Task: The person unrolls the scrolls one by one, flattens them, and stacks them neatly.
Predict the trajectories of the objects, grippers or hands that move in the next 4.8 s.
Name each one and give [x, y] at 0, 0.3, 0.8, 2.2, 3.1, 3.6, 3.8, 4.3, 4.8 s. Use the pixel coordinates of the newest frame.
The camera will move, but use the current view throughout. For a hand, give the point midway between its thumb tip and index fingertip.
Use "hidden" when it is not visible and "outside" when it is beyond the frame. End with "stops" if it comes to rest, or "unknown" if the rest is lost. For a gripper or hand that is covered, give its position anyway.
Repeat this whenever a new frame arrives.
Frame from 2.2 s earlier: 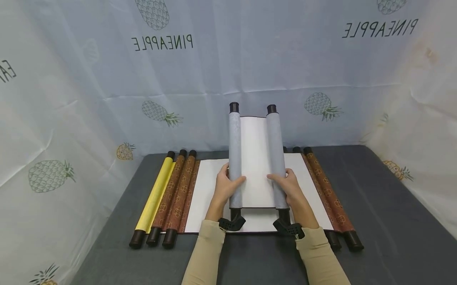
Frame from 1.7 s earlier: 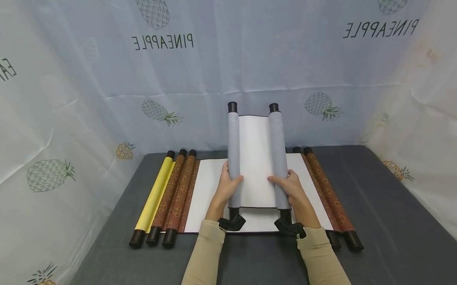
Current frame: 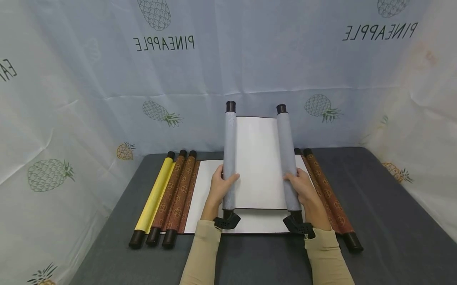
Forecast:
left hand: [234, 169] [233, 170] [231, 169] [222, 168] [219, 165] [218, 166] [216, 164] [217, 163] [214, 167]
right hand: [289, 174] [288, 173] [290, 166] [291, 170] [296, 163] [304, 160] [305, 160] [299, 169] [302, 168]

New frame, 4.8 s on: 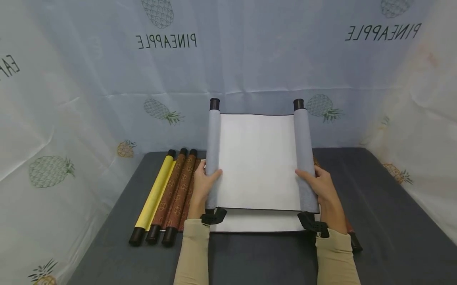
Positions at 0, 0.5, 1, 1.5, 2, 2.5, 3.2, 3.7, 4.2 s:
left hand: [215, 166] [214, 166] [209, 167] [207, 167] [208, 168] [205, 168] [205, 169] [201, 167] [197, 164]
right hand: [303, 168] [309, 169] [310, 169] [309, 165] [313, 167] [316, 166] [315, 171] [316, 170] [322, 170]

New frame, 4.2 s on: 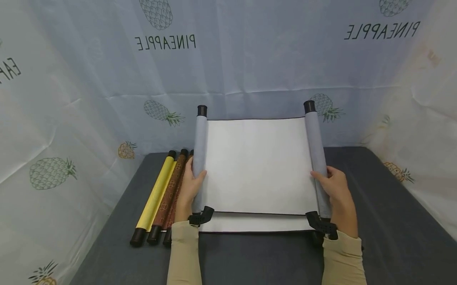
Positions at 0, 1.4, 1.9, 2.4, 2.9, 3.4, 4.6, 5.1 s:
right hand: [322, 170] [325, 172] [328, 171] [331, 170] [335, 171] [336, 168] [347, 168] [350, 169]

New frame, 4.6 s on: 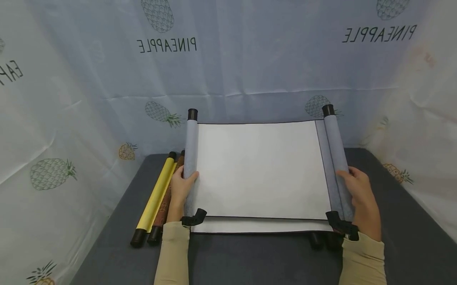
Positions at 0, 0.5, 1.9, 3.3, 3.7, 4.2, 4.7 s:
gray-blue scroll with black end caps: [261, 170] [262, 170] [266, 172] [268, 174] [270, 180] [271, 188] hidden
left hand: [191, 169] [189, 167] [190, 164] [187, 165] [194, 173] [198, 180] unknown
right hand: [346, 169] [350, 169] [359, 171] [364, 172] [363, 176] [360, 183] unknown

